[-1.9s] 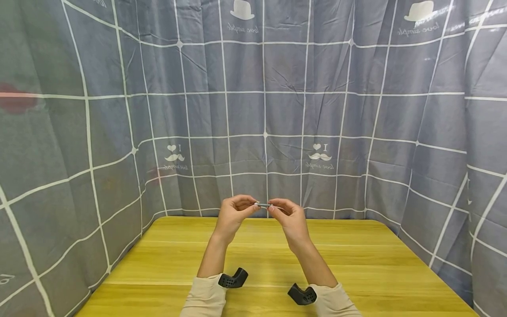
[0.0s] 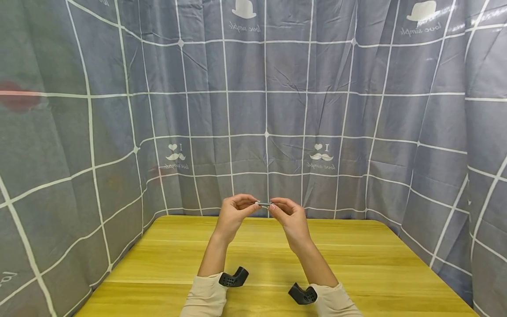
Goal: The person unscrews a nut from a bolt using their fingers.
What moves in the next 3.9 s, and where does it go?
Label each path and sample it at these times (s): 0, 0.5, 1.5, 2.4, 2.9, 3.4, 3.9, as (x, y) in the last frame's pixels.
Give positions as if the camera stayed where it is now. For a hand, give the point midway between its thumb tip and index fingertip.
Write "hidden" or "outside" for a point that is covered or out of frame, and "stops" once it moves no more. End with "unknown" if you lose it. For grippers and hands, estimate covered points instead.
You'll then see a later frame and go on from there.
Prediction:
silver metal bolt: (264, 204) (264, 204) (260, 210) (252, 224) (249, 233) (248, 241) (246, 246)
small silver nut: (271, 204) (272, 204) (269, 212) (289, 221) (292, 232) (295, 241) (296, 246)
left hand: (256, 205) (256, 205) (253, 210) (245, 223) (242, 233) (242, 242) (240, 246)
right hand: (268, 205) (267, 205) (265, 212) (283, 222) (289, 232) (293, 242) (293, 246)

